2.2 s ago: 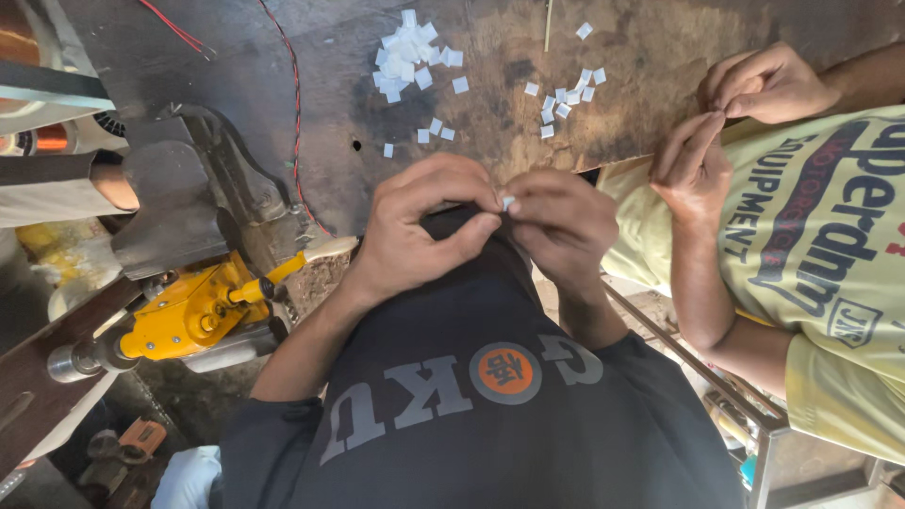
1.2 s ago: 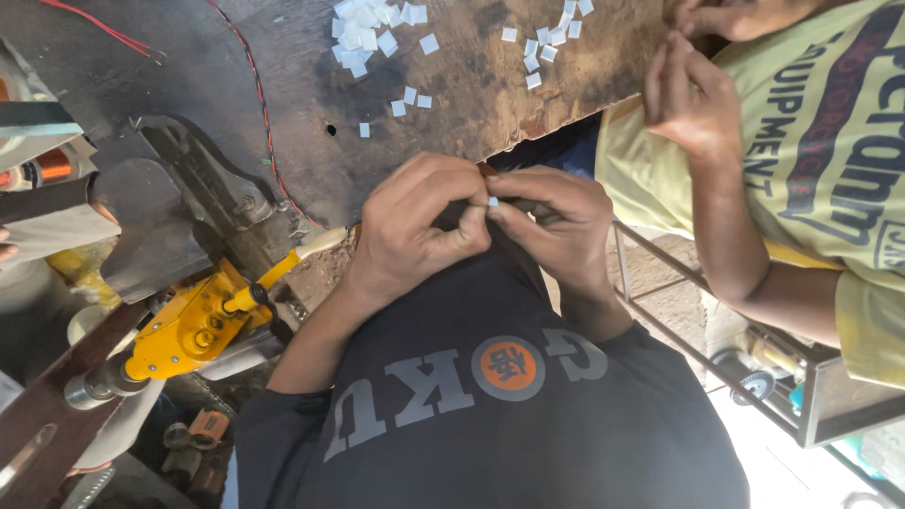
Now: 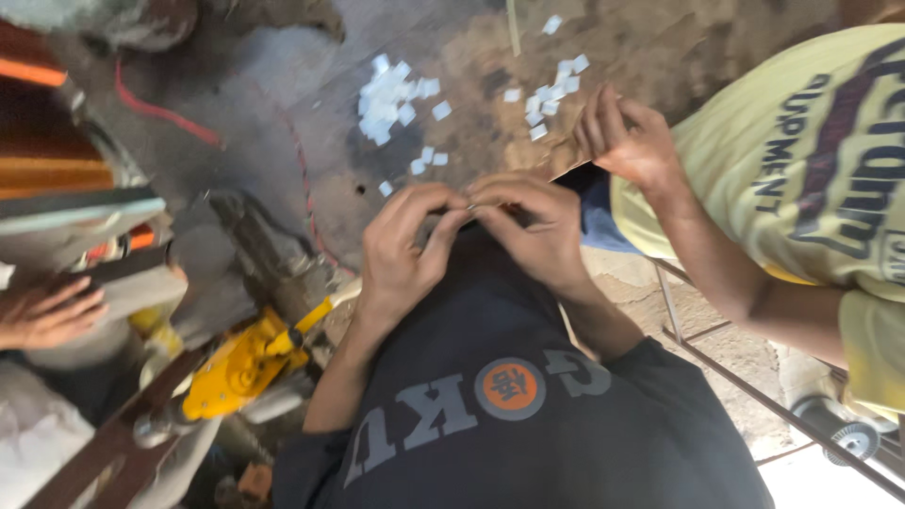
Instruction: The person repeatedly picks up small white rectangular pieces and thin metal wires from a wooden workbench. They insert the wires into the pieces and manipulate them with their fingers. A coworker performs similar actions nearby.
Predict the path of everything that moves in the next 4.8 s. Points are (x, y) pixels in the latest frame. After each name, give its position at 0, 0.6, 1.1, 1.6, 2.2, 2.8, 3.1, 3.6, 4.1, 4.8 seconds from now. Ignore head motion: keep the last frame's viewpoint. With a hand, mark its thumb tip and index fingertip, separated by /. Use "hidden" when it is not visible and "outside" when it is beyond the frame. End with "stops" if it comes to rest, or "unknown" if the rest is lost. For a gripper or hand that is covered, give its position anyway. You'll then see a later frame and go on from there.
small white rectangular piece: (471, 208) (446, 207) (475, 206) (439, 202) (449, 192) (456, 206) (465, 218) (461, 243) (463, 244) (467, 232)
left hand: (457, 213)/(452, 202) (437, 207)/(431, 201) (459, 208)/(464, 187) (433, 204)/(428, 187) (444, 203)/(437, 187) (450, 211)/(438, 191) (448, 230)/(441, 215) (454, 253)/(442, 234) (452, 248)/(441, 233) (450, 232)/(438, 219)
right hand: (476, 210)/(474, 198) (458, 221)/(453, 201) (480, 210)/(485, 195) (467, 210)/(464, 193) (468, 201)/(470, 172) (467, 209)/(470, 193) (475, 225)/(478, 214) (455, 255)/(466, 247) (455, 254)/(466, 244) (475, 239)/(479, 220)

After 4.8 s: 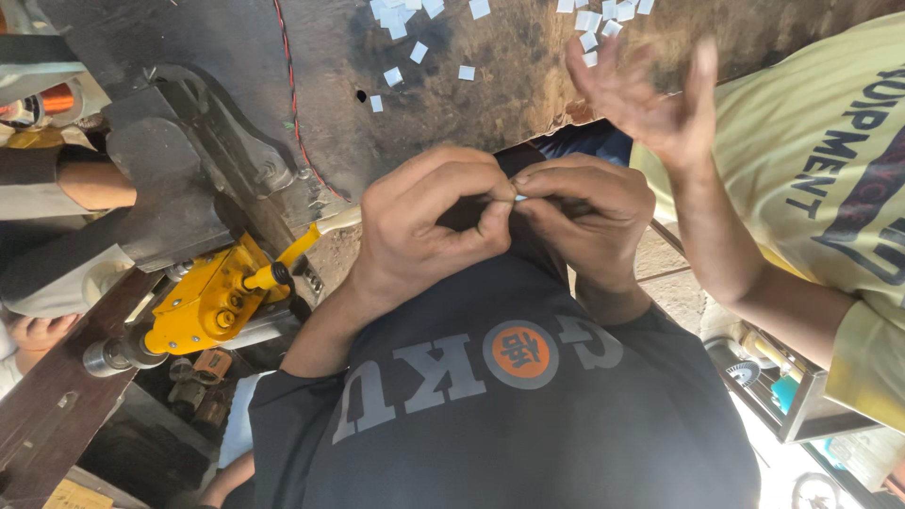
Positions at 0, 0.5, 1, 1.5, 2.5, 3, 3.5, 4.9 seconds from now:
small white rectangular piece: (519, 198) (521, 177) (514, 164) (496, 105) (420, 64) hidden hidden hidden
small white rectangular piece: (393, 76) (393, 76) (393, 76) (393, 76) (393, 76) (404, 97) hidden hidden
small white rectangular piece: (419, 52) (419, 52) (419, 52) (419, 52) (419, 52) (418, 77) hidden (469, 97)
left hand: (504, 199)/(496, 184) (509, 182)/(503, 160) (501, 165)/(490, 149) (480, 115)/(476, 88) (382, 99)/(363, 77) (381, 104)/(360, 62) (389, 104)/(385, 79) (418, 93)/(418, 83)
right hand: (519, 201)/(530, 181) (526, 179)/(535, 163) (520, 166)/(525, 151) (510, 115)/(507, 93) (426, 80)/(410, 37) (400, 108)/(378, 62) (497, 105)/(475, 77) (477, 102)/(466, 79)

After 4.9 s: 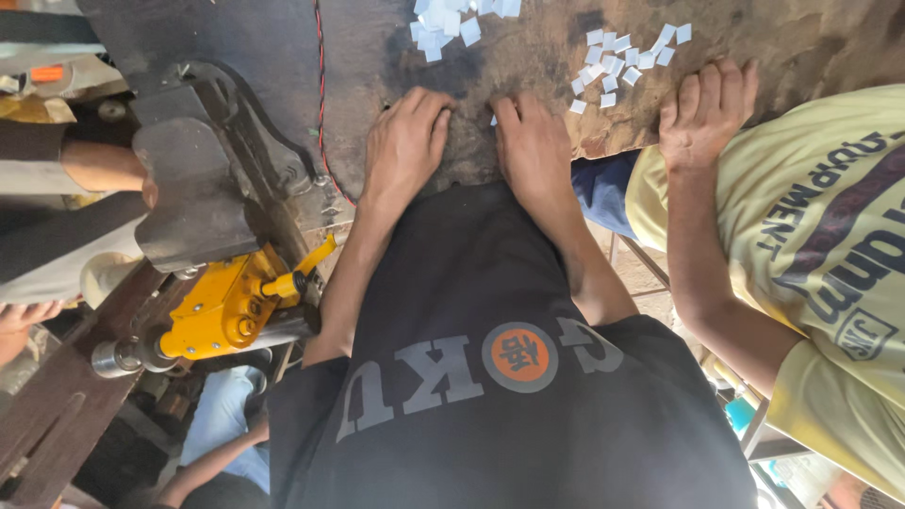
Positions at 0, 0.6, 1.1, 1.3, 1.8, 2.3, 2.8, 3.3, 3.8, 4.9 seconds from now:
small white rectangular piece: hidden hidden (395, 81) (395, 76) (408, 80) (420, 86) (428, 85) (436, 94) (450, 107) (484, 192)
small white rectangular piece: (493, 122) (460, 61) (460, 61) (453, 57) hidden hidden hidden hidden hidden hidden
left hand: (447, 114)/(448, 104) (451, 119)/(450, 94) (387, 81)/(385, 62) (399, 85)/(384, 57) (407, 88)/(403, 69) (422, 91)/(408, 63) (420, 96)/(412, 79) (429, 98)/(417, 72) (445, 116)/(436, 90) (473, 195)/(462, 185)
right hand: (501, 127)/(493, 105) (470, 109)/(475, 93) (465, 119)/(461, 100) (460, 106)/(454, 68) (582, 48)/(592, 22) (434, 89)/(428, 65) (441, 92)/(437, 75) (450, 102)/(454, 82) (463, 117)/(468, 93) (481, 201)/(488, 189)

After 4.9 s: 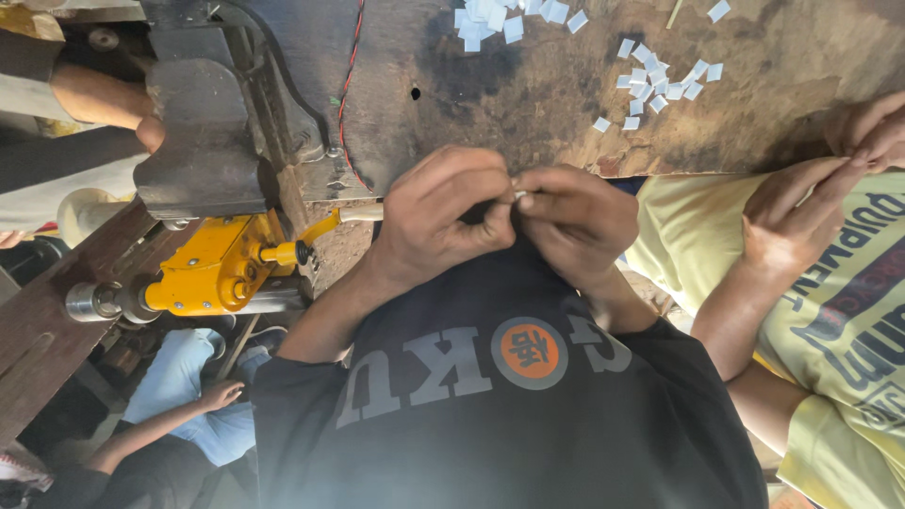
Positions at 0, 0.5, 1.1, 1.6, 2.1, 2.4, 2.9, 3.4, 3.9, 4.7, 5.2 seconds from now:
small white rectangular piece: (519, 194) (508, 175) (511, 145) (517, 139) (516, 165) (562, 194) (531, 191) (503, 189) (488, 172) (457, 136) (456, 133)
left hand: (509, 196)/(503, 184) (503, 181)/(491, 163) (495, 154)/(495, 135) (488, 150)/(492, 122) (504, 166)/(507, 144) (495, 157)/(502, 137) (494, 177)/(501, 157) (477, 180)/(478, 163) (459, 171)/(460, 152) (443, 146)/(440, 114) (444, 144)/(433, 104)
right hand: (512, 202)/(524, 192) (516, 179)/(519, 160) (520, 152)/(520, 130) (516, 150)/(518, 135) (533, 179)/(534, 159) (561, 203)/(570, 183) (547, 220)/(551, 195) (530, 216)/(529, 190) (520, 199)/(516, 183) (474, 162)/(475, 125) (477, 155)/(484, 121)

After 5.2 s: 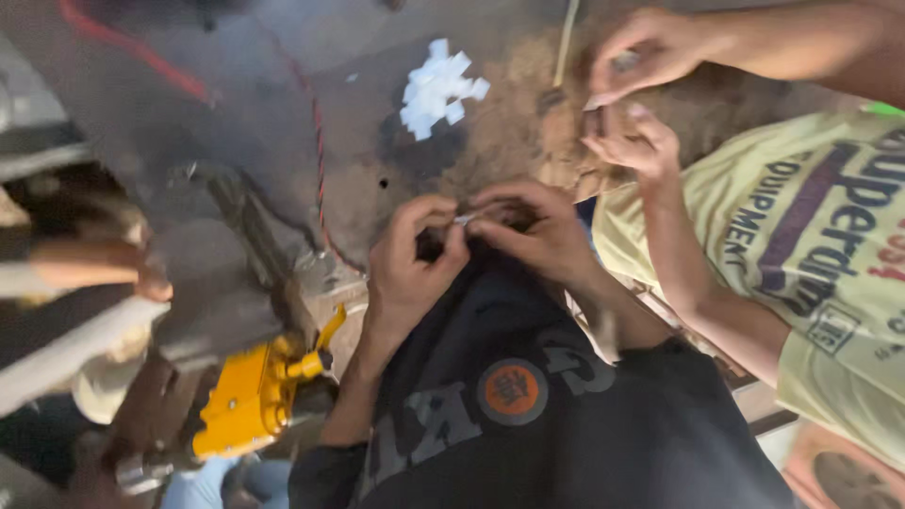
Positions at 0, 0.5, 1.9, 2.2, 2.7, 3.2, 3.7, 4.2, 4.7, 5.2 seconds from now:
small white rectangular piece: (462, 219) (469, 229) (503, 252) (504, 247) (508, 235) (504, 229) (488, 222) hidden hidden hidden
small white rectangular piece: hidden hidden hidden hidden hidden hidden hidden hidden (466, 129) (484, 181)
left hand: (457, 233)/(440, 203) (459, 232)/(453, 220) (495, 249)/(493, 246) (502, 250)/(493, 239) (502, 243)/(495, 226) (494, 232)/(489, 220) (485, 223)/(479, 212) (437, 202)/(426, 178) (426, 198)/(413, 166) (468, 202)/(459, 173)
right hand: (485, 231)/(481, 201) (483, 232)/(482, 220) (503, 260)/(501, 238) (506, 253)/(507, 236) (513, 237)/(515, 224) (506, 236)/(503, 219) (494, 223)/(493, 213) (467, 125)/(471, 104) (448, 132)/(452, 116) (494, 184)/(494, 169)

